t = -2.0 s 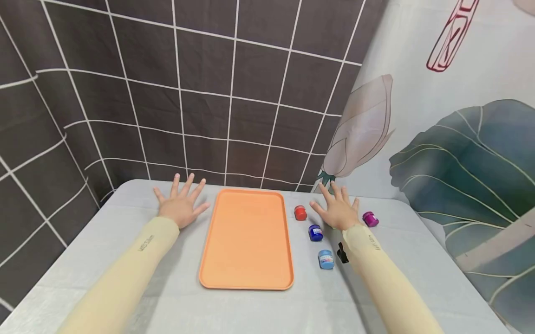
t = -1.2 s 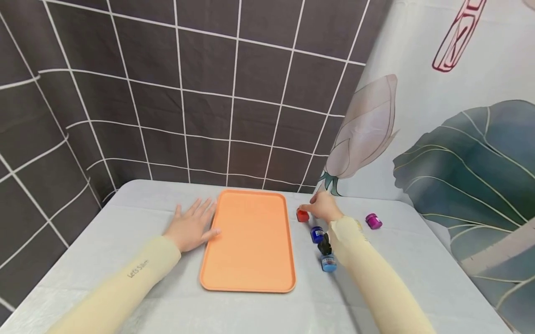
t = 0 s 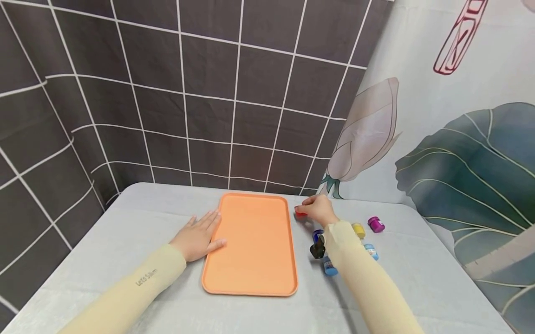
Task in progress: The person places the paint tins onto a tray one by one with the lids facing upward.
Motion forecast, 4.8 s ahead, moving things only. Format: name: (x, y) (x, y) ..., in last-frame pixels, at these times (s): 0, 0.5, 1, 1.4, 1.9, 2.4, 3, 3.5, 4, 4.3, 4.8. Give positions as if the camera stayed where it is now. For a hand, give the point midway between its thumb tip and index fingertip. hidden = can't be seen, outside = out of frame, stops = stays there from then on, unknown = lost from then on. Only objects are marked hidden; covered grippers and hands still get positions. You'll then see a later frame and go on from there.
red paint tin: (300, 214) (288, 202) (270, 199) (254, 197) (242, 196) (239, 201) (234, 205) stops
right hand: (303, 208) (291, 199) (272, 197) (256, 196) (244, 194) (240, 199) (237, 203) (238, 203) (244, 202) (255, 202) (283, 210)

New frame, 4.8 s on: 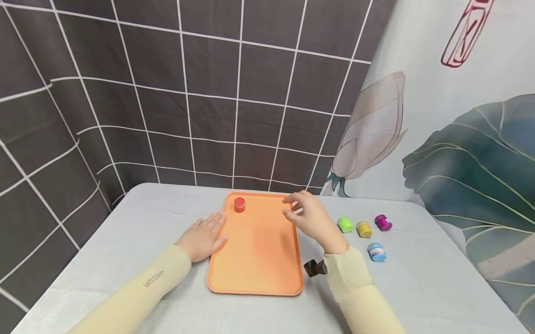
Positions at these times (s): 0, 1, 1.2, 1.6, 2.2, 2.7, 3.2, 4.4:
dark blue paint tin: (325, 237) (325, 237) (325, 237) (325, 238) (323, 235) (321, 226) (312, 221) (277, 211)
right hand: (287, 209) (327, 226) (329, 232) (329, 237) (328, 235) (326, 225) (317, 220) (279, 211)

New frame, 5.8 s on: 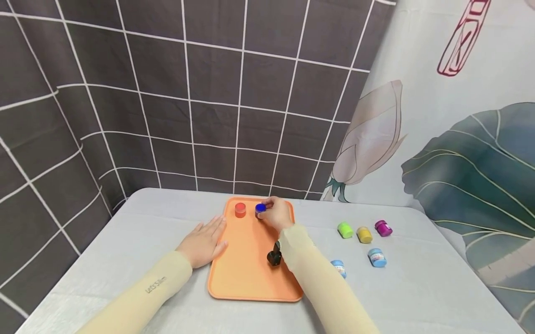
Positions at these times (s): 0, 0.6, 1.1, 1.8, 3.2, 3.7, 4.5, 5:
right hand: (263, 211) (264, 210) (267, 209) (289, 207) (336, 249) (343, 260) (340, 269) (337, 264)

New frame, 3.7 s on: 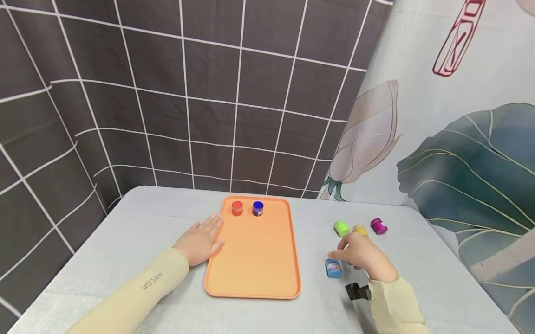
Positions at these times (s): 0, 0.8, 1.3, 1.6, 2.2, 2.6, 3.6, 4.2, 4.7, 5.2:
light blue paint tin: (334, 268) (331, 268) (327, 263) (324, 253) (318, 234) (310, 221) (287, 204) (277, 209) stops
right hand: (340, 257) (337, 267) (333, 262) (329, 253) (323, 234) (313, 221) (289, 204) (280, 208) stops

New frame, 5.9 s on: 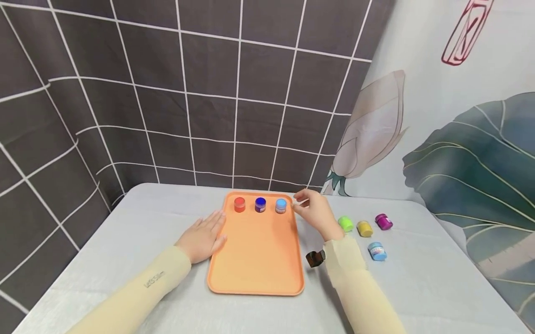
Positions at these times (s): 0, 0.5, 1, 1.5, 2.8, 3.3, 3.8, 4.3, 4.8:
lime green paint tin: (346, 224) (346, 224) (346, 224) (344, 222) (333, 215) (325, 211) (310, 210) (291, 212) (274, 209)
right hand: (298, 203) (333, 200) (349, 212) (351, 220) (339, 214) (331, 208) (316, 207) (296, 209) (278, 207)

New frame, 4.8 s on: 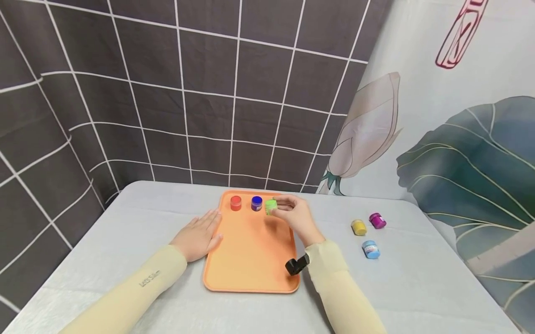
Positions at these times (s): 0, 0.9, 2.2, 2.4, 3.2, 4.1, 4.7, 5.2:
lime green paint tin: (271, 208) (240, 214) (235, 223) stops
right hand: (274, 206) (243, 213) (236, 224) (237, 223) (259, 214) (318, 201) (349, 207) (361, 216)

